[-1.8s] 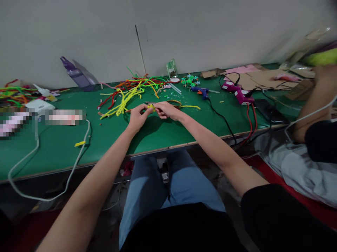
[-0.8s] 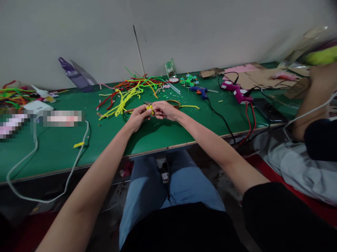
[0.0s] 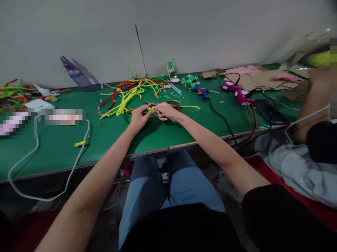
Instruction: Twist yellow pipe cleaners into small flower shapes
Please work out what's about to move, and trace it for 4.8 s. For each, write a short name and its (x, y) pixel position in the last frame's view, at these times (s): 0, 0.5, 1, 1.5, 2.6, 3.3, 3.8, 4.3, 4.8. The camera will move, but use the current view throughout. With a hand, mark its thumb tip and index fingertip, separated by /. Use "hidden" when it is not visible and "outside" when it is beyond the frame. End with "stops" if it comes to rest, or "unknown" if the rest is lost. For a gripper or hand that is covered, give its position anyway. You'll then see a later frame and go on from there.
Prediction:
small yellow pipe cleaner flower: (152, 109) (151, 110) (146, 102) (142, 110) stops
left hand: (154, 111)/(151, 114) (149, 107)/(150, 115) (144, 101)/(144, 109) (141, 106)/(140, 114) (143, 112)/(142, 118) stops
right hand: (154, 109)/(158, 111) (150, 107)/(153, 111) (145, 104)/(148, 110) (140, 108)/(146, 112) (143, 110)/(147, 116) stops

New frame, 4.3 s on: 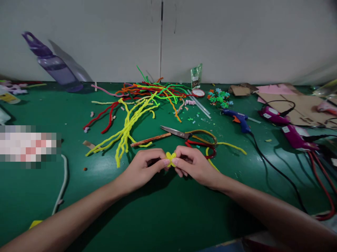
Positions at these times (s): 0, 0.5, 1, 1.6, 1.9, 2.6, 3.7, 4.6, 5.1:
small yellow pipe cleaner flower: (171, 159) (170, 160) (170, 158) (170, 162) (171, 158) (171, 165) (170, 169) (171, 167) (171, 161)
left hand: (171, 160)/(166, 172) (171, 160)/(164, 172) (170, 159)/(166, 167) (169, 156)/(165, 170) (171, 160)/(167, 167) (172, 165)/(165, 173) (172, 170)/(164, 177) (169, 167)/(160, 175) (172, 164)/(164, 171)
right hand: (171, 161)/(179, 167) (169, 161)/(176, 167) (169, 159)/(176, 165) (170, 160)/(175, 165) (171, 159)/(179, 165) (169, 167)/(177, 171) (170, 170)/(174, 174) (172, 160)/(176, 170) (171, 165)/(178, 172)

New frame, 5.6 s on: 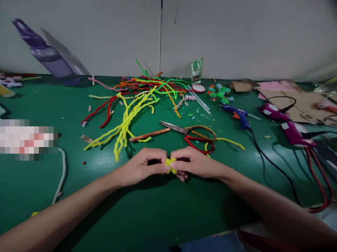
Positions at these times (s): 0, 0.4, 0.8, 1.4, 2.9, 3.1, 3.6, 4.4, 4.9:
small yellow pipe cleaner flower: (171, 165) (171, 160) (168, 158) (168, 155) (170, 154) (169, 152) (169, 156) (168, 160) (168, 162)
left hand: (172, 167)/(162, 174) (169, 159)/(164, 169) (167, 156)/(164, 168) (170, 157)/(163, 167) (169, 153)/(168, 164) (170, 155)/(164, 164) (170, 157)/(164, 167) (170, 157)/(165, 167) (172, 163)/(166, 169)
right hand: (170, 167)/(176, 172) (171, 156)/(174, 168) (170, 159)/(176, 167) (168, 157)/(177, 166) (176, 151)/(173, 154) (175, 147)/(174, 146) (168, 156)/(179, 164) (167, 160)/(176, 167) (169, 157)/(176, 164)

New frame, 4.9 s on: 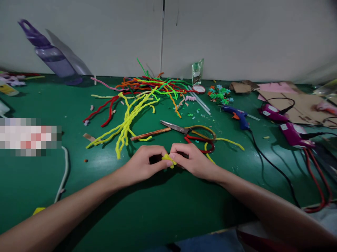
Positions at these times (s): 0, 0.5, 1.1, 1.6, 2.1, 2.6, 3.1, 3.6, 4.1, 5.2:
small yellow pipe cleaner flower: (169, 160) (168, 151) (170, 158) (170, 155) (168, 153) (169, 153) (169, 155) (169, 154) (170, 153) (168, 147)
left hand: (173, 162)/(167, 168) (168, 149)/(163, 158) (171, 156)/(166, 164) (171, 155)/(166, 164) (170, 154)/(166, 165) (170, 154)/(166, 163) (170, 155)/(164, 163) (168, 149)/(165, 158) (169, 150)/(165, 155) (169, 152)/(165, 153)

